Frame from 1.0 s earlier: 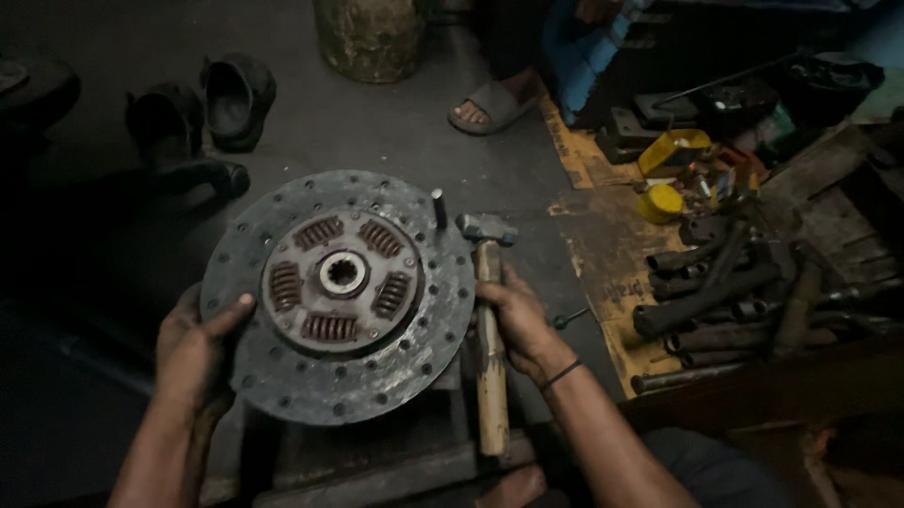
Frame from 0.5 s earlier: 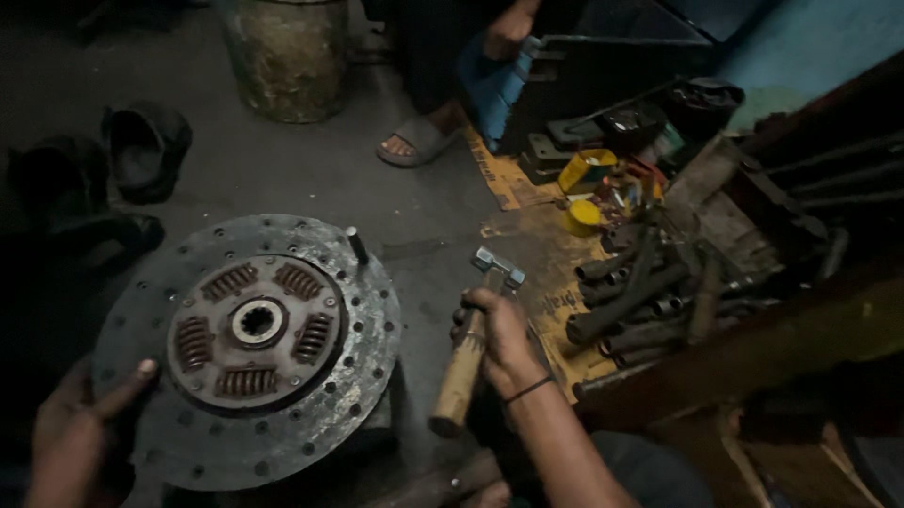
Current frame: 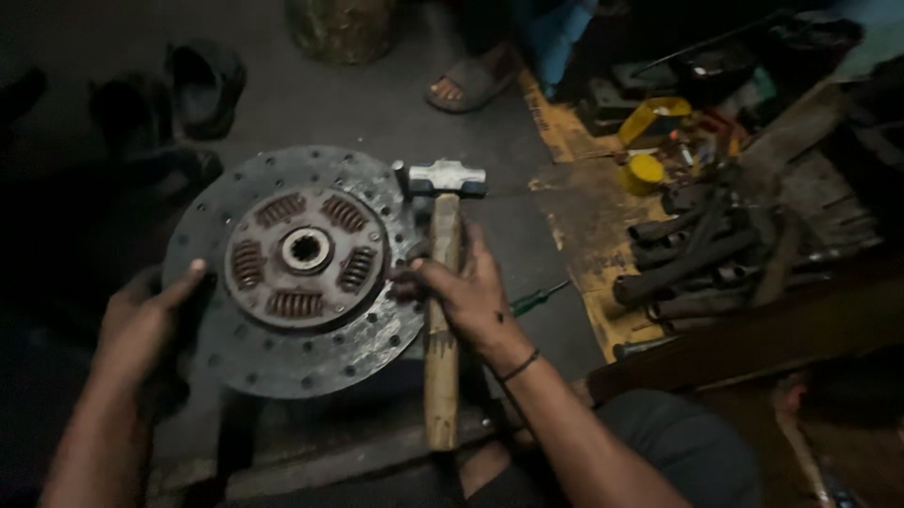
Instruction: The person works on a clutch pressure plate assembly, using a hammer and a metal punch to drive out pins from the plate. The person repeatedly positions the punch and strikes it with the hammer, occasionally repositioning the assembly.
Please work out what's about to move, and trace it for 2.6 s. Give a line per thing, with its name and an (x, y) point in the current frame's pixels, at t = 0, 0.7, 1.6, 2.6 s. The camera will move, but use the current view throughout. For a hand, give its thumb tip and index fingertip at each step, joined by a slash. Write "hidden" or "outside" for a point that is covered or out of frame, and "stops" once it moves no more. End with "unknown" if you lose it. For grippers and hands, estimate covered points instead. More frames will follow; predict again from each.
round metal clutch plate with springs: (299, 268) (306, 264) (326, 266) (324, 260)
hammer with wooden handle: (444, 289) (458, 289) (479, 289) (479, 273)
left hand: (209, 267)/(170, 280) (401, 183)/(388, 161) (433, 194)/(393, 164) (423, 181)/(395, 148)
right hand: (423, 262)/(442, 224) (434, 253)/(454, 219) (455, 250)/(472, 216) (447, 246)/(466, 197)

